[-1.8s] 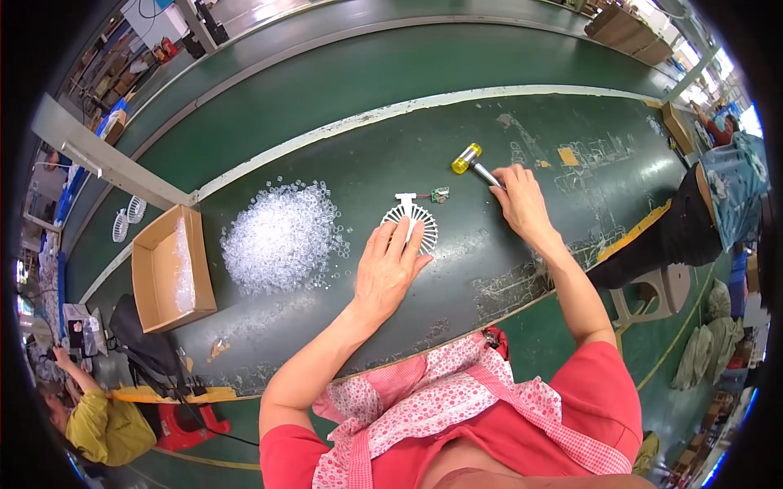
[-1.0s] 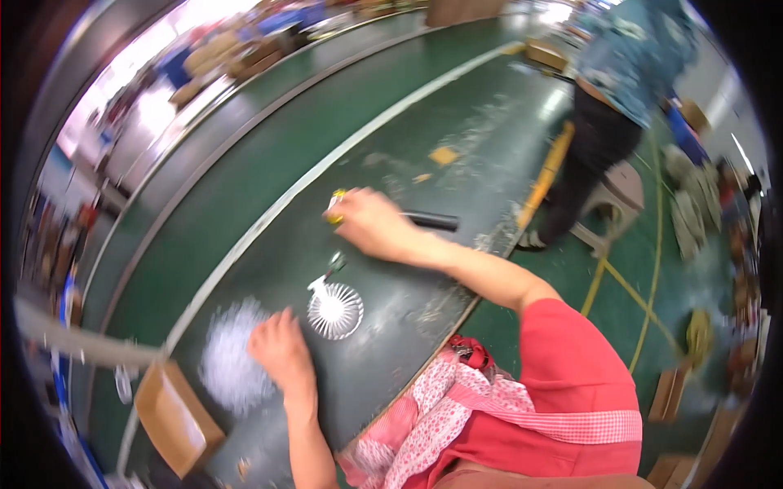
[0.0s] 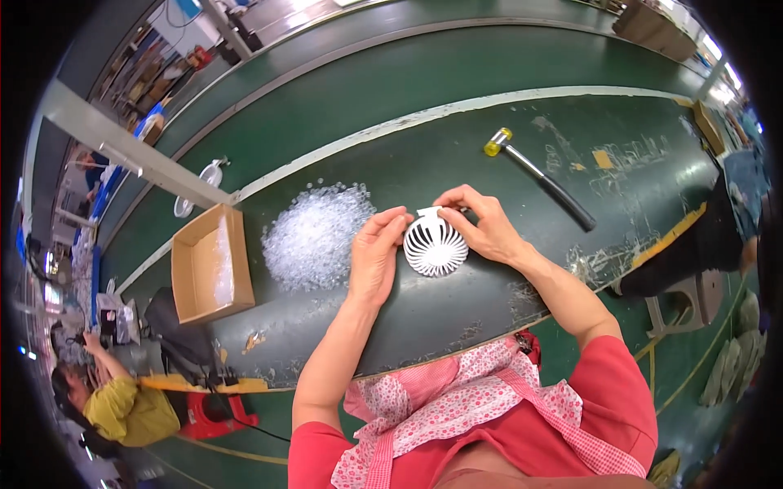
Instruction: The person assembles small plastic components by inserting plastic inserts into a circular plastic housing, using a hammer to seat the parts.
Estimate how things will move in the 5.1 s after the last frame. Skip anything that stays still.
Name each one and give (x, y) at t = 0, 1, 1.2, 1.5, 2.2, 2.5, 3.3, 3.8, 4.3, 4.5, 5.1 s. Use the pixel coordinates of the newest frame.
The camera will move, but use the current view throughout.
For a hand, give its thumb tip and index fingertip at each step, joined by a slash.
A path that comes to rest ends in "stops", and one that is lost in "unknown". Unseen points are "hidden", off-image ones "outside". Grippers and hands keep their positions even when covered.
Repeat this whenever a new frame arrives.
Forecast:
white round plastic fan housing: (434, 246) (433, 253) (435, 255) (433, 243) (440, 268) (433, 241) (441, 245) (439, 91) (432, 97) stops
white round plastic fan housing: (185, 204) (185, 204) (185, 204) (185, 204) (185, 204) (185, 204) (185, 204) (185, 204) (185, 204) (249, 173) (348, 289)
left hand: (398, 220)/(402, 210) (411, 229)/(408, 219) (418, 231)/(413, 221) (417, 226)/(415, 214) (426, 234)/(426, 222) (420, 229)/(417, 211) (419, 225)/(420, 214) (459, 240)/(443, 207) (464, 231)/(458, 212) (465, 228)/(461, 212) (465, 230)/(448, 189)
right hand: (442, 214)/(439, 203) (436, 222)/(436, 215) (436, 223)/(436, 216) (439, 215)/(439, 209) (445, 223)/(440, 220) (440, 215)/(438, 207) (445, 218)/(446, 208) (466, 82)/(469, 77) (317, 136)/(308, 123) (326, 137)/(326, 130) (464, 212)/(460, 203)

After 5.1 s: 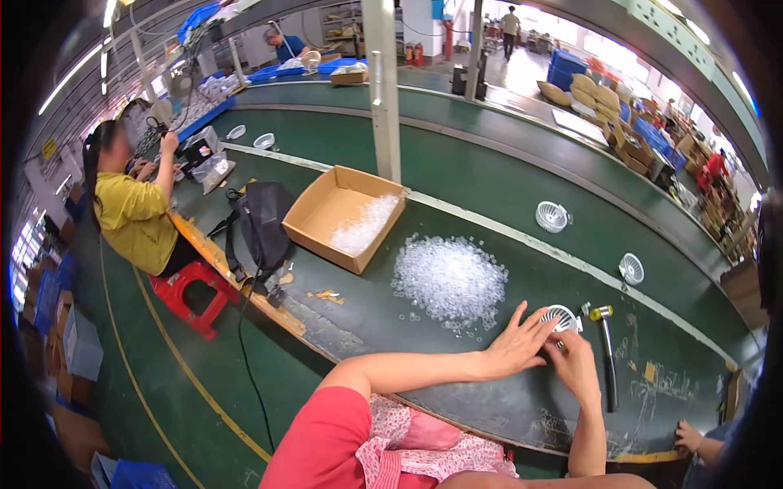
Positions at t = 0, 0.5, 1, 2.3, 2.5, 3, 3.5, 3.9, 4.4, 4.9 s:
white round plastic fan housing: (558, 323) (565, 327) (547, 312) (562, 319) (563, 328) (560, 345) (547, 352) (545, 351) (541, 351) (534, 356)
left hand: (540, 356)/(557, 320) (537, 359)/(557, 340) (538, 351)/(555, 341) (542, 343)/(543, 336) (545, 347)/(544, 338) (544, 361)/(555, 336) (531, 380)/(548, 350) (528, 376)/(548, 348) (530, 376)/(542, 353) (498, 304)/(503, 299)
right hand: (553, 343)/(554, 335) (559, 348)/(575, 323) (545, 357)/(561, 325) (557, 341)/(553, 336) (557, 345)/(552, 341) (567, 330)/(566, 329) (559, 340)/(558, 338) (594, 344)/(604, 329) (592, 357)/(599, 340) (562, 341)/(563, 329)

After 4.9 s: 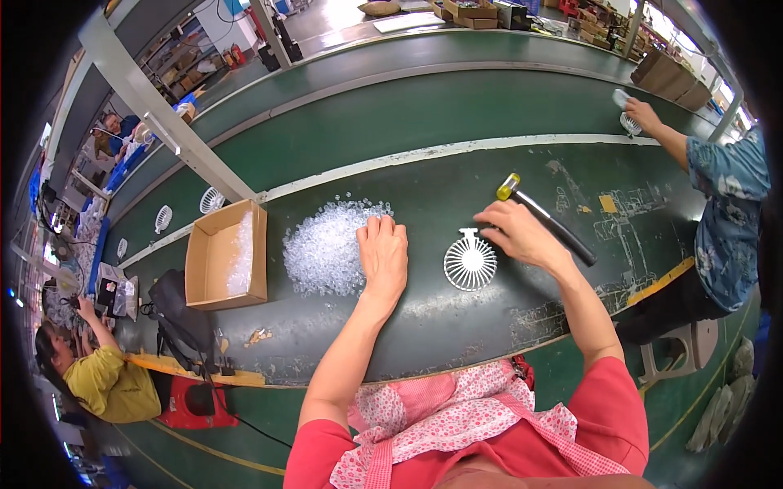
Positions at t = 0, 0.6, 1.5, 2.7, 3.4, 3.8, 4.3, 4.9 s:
white round plastic fan housing: (470, 263) (465, 268) (452, 270) (444, 262) (490, 237) (478, 231) (455, 265) (446, 262)
left hand: (402, 238)/(402, 231) (426, 235)/(426, 229) (440, 246)/(442, 230) (435, 238)/(440, 231) (470, 224)/(471, 221) (458, 227)/(460, 225) (454, 249)/(451, 239) (450, 253)/(446, 240)
right hand: (488, 232)/(482, 220) (471, 235)/(469, 229) (463, 239)/(464, 230) (462, 241)/(464, 232) (501, 226)/(502, 226) (485, 222)/(484, 219) (468, 243)/(469, 236) (472, 243)/(475, 236)

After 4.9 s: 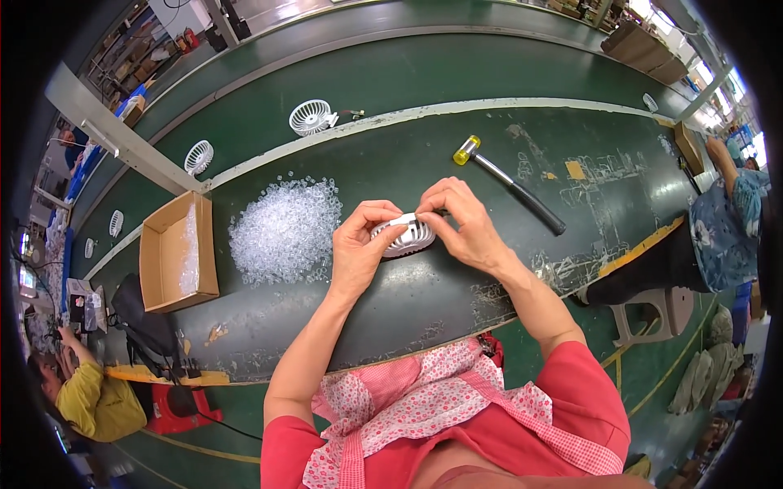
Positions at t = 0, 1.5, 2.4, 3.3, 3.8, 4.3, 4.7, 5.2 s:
white round plastic fan housing: (404, 236) (557, 83) stops
white round plastic fan housing: (198, 156) (251, 131) (391, 202) (371, 195) (410, 233) (418, 222) (415, 224) (414, 227)
left hand: (402, 231)/(396, 217) (435, 233)/(436, 204) (413, 238)/(424, 221) (390, 222)/(395, 212) (417, 225)/(410, 210) (427, 249)/(420, 221) (422, 250)/(419, 222) (379, 214)/(378, 200)
right hand: (425, 219)/(428, 212) (271, 140)/(265, 131) (429, 205)/(412, 196) (417, 218)/(417, 211) (429, 213)/(426, 208) (462, 205)/(457, 182) (502, 190)/(496, 172) (494, 187)/(492, 169)

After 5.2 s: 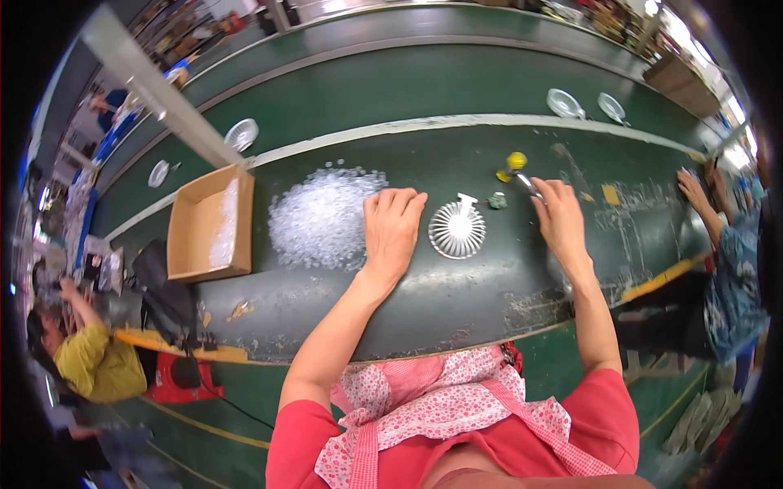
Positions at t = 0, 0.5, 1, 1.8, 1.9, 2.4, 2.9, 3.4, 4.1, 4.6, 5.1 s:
yellow-headed mallet with black grip: (542, 199) (558, 200) stops
white round plastic fan housing: (456, 230) (452, 237) (446, 244) (446, 241) (450, 241) (434, 256) (444, 257) (437, 241) (465, 225) (476, 206) (548, 94)
left hand: (424, 212)/(425, 199) (393, 200)/(392, 195) (423, 196)/(421, 195) (428, 210)/(433, 199) (434, 214)/(437, 201) (444, 212)/(445, 205) (461, 208)/(453, 207) (436, 210)/(440, 205) (433, 217)/(434, 209) (429, 213)/(424, 194) (468, 234)/(468, 219)
right hand: (536, 201)/(536, 183) (474, 208)/(472, 203) (469, 208)/(466, 202) (456, 215)/(455, 204) (457, 213)/(457, 202) (466, 210)/(460, 205) (478, 198)/(473, 194) (466, 211)/(465, 196) (461, 219)/(462, 208) (475, 193)/(481, 188) (486, 92)/(492, 79)

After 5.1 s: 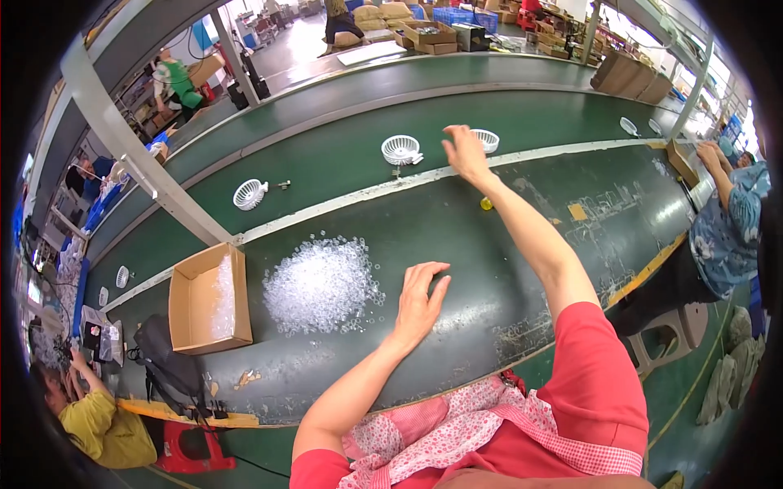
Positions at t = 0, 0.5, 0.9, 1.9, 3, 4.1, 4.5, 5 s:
white round plastic fan housing: (400, 149) (409, 150) (416, 218) (394, 252) (417, 244) (459, 253) (458, 261) (452, 260)
left hand: (446, 281)/(444, 267) (447, 281)/(445, 268) (435, 277)/(442, 255) (413, 271)/(418, 254) (421, 283)/(423, 283) (443, 285)/(439, 257) (442, 293)/(444, 267) (441, 291)/(443, 267)
right hand: (442, 144)/(446, 130) (409, 161)/(423, 153) (439, 231)/(445, 223) (437, 269)/(435, 260) (439, 292)/(439, 282) (454, 234)/(456, 235) (457, 246)/(457, 241) (490, 229)/(494, 209)

